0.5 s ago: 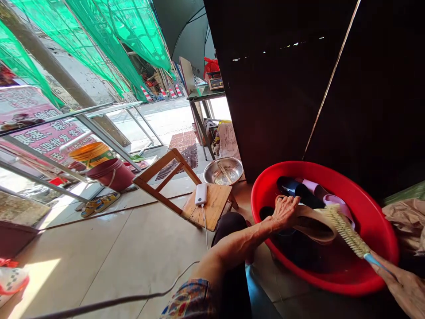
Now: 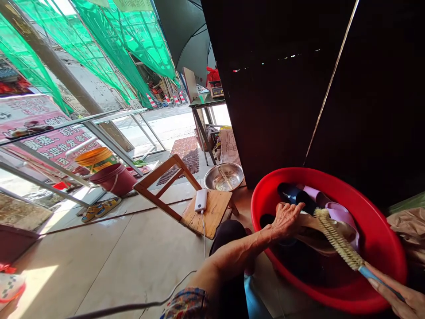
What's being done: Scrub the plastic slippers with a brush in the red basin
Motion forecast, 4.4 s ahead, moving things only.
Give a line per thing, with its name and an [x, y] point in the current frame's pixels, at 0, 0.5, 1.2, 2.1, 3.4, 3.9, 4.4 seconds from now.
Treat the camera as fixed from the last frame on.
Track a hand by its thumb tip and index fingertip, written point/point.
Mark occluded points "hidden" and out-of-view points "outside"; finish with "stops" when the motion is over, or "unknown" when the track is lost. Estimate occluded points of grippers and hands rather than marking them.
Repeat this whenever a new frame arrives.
scrub brush with blue handle: hidden [354, 249] [341, 238] [320, 232] [314, 202] [309, 212] [304, 194]
white slipper with striped insole: [319, 233] [312, 225] [305, 216] [308, 213] [322, 234] [320, 230] [339, 223]
left hand: [307, 230]/[304, 205] [297, 211]/[296, 208] [287, 237]/[294, 207] [288, 228]/[293, 210] [314, 217]/[309, 215] [300, 219]/[297, 215] [296, 202]/[292, 204]

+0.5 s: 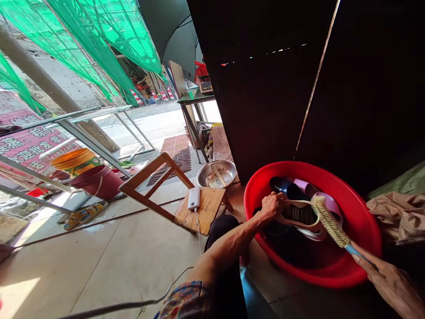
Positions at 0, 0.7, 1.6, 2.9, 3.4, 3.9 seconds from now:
scrub brush with blue handle: [337, 233] [326, 224] [307, 219] [302, 193] [297, 203] [293, 186]
white slipper with striped insole: [300, 214] [294, 206] [296, 204] [310, 222] [307, 218] [324, 211]
left hand: [287, 202]/[286, 200] [277, 227]/[284, 199] [279, 219]/[283, 202] [301, 206]/[298, 205] [289, 209]/[287, 206] [286, 193]/[282, 196]
right hand: [359, 255]/[350, 248] [343, 246]/[339, 238] [329, 241]/[323, 227] [315, 243]/[319, 245] [301, 229]/[305, 239] [336, 227]/[337, 228]

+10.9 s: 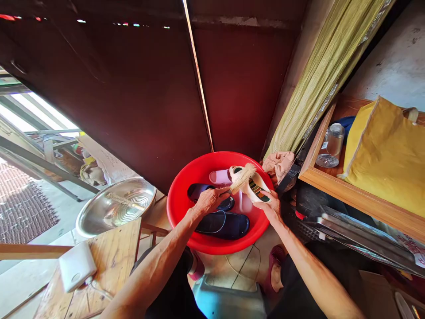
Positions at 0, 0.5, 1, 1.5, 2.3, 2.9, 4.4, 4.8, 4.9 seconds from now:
scrub brush with blue handle: [238, 182] [243, 183] [227, 178] [213, 185] [219, 190] [235, 196] [228, 209] [231, 207] [225, 218]
white slipper with striped insole: [252, 185] [251, 182] [247, 189] [243, 193] [235, 201] [248, 182] [244, 189] stops
left hand: [226, 192]/[228, 187] [228, 194]/[230, 187] [219, 188]/[220, 189] [209, 192]/[208, 196] [212, 196]/[212, 197] [224, 207]/[226, 205] [218, 216]/[220, 214] [222, 219]/[225, 220] [213, 225]/[216, 226]
right hand: [255, 203]/[260, 192] [259, 197]/[258, 192] [250, 207]/[252, 199] [246, 206]/[247, 202] [239, 204]/[243, 207] [247, 194]/[249, 193] [244, 199]/[247, 201] unknown

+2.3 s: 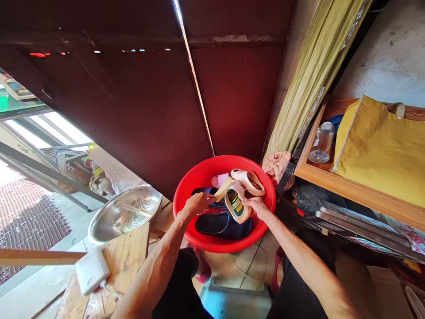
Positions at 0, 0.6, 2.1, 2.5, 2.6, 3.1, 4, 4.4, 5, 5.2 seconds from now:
scrub brush with blue handle: [221, 191] [236, 196] [230, 209] [233, 207] [228, 217] [217, 217] [232, 190] [232, 189] [238, 189] [228, 178]
white slipper with striped insole: [236, 201] [248, 183] [244, 190] [244, 190] [244, 190] [243, 191] [243, 193] [248, 194] [255, 184] [248, 192]
left hand: [214, 198]/[214, 199] [226, 207]/[228, 206] [221, 216]/[223, 215] [225, 218]/[228, 220] [216, 224]/[220, 225] [203, 220]/[205, 219] [225, 203]/[227, 198] [225, 199]/[226, 194] [225, 202]/[226, 195] [221, 193]/[222, 186]
right hand: [241, 204]/[244, 206] [247, 194]/[250, 193] [245, 199]/[248, 201] unknown

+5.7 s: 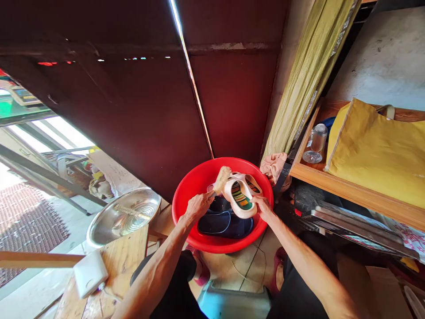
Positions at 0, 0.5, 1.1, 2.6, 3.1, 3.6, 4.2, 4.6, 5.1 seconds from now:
scrub brush with blue handle: [218, 186] [233, 195] [242, 202] [242, 211] [229, 204] [226, 205] [222, 207] [215, 206] [228, 196]
white slipper with striped insole: [240, 197] [248, 182] [242, 182] [226, 191] [216, 192] [208, 188] [210, 190] [207, 192] [209, 203]
left hand: [213, 198]/[215, 192] [225, 213]/[227, 204] [229, 219]/[232, 210] [230, 208]/[229, 204] [209, 206]/[209, 198] [202, 205]/[204, 197] [208, 206]/[205, 203] [193, 210]/[194, 201] [190, 209]/[186, 203]
right hand: [251, 200]/[250, 199] [257, 186]/[256, 186] [251, 189]/[253, 191] [235, 217]/[238, 221] [239, 211]/[235, 206] unknown

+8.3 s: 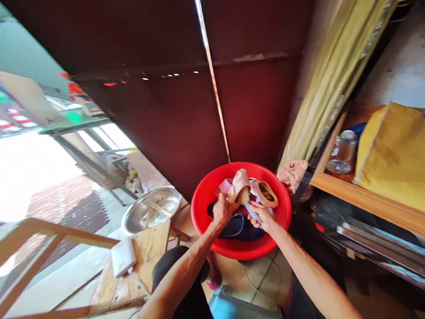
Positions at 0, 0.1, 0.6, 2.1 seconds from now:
scrub brush with blue handle: [249, 206] [252, 204] [242, 213] hidden
white slipper with striped insole: [238, 188] [243, 190] [231, 195] [257, 203]
left hand: [234, 203]/[227, 198] [238, 206]/[231, 200] [232, 207]/[224, 201] [250, 222]/[245, 213]
right hand: [247, 201]/[246, 200] [248, 200]/[248, 198] [246, 221]/[246, 216] [272, 212]/[270, 205]

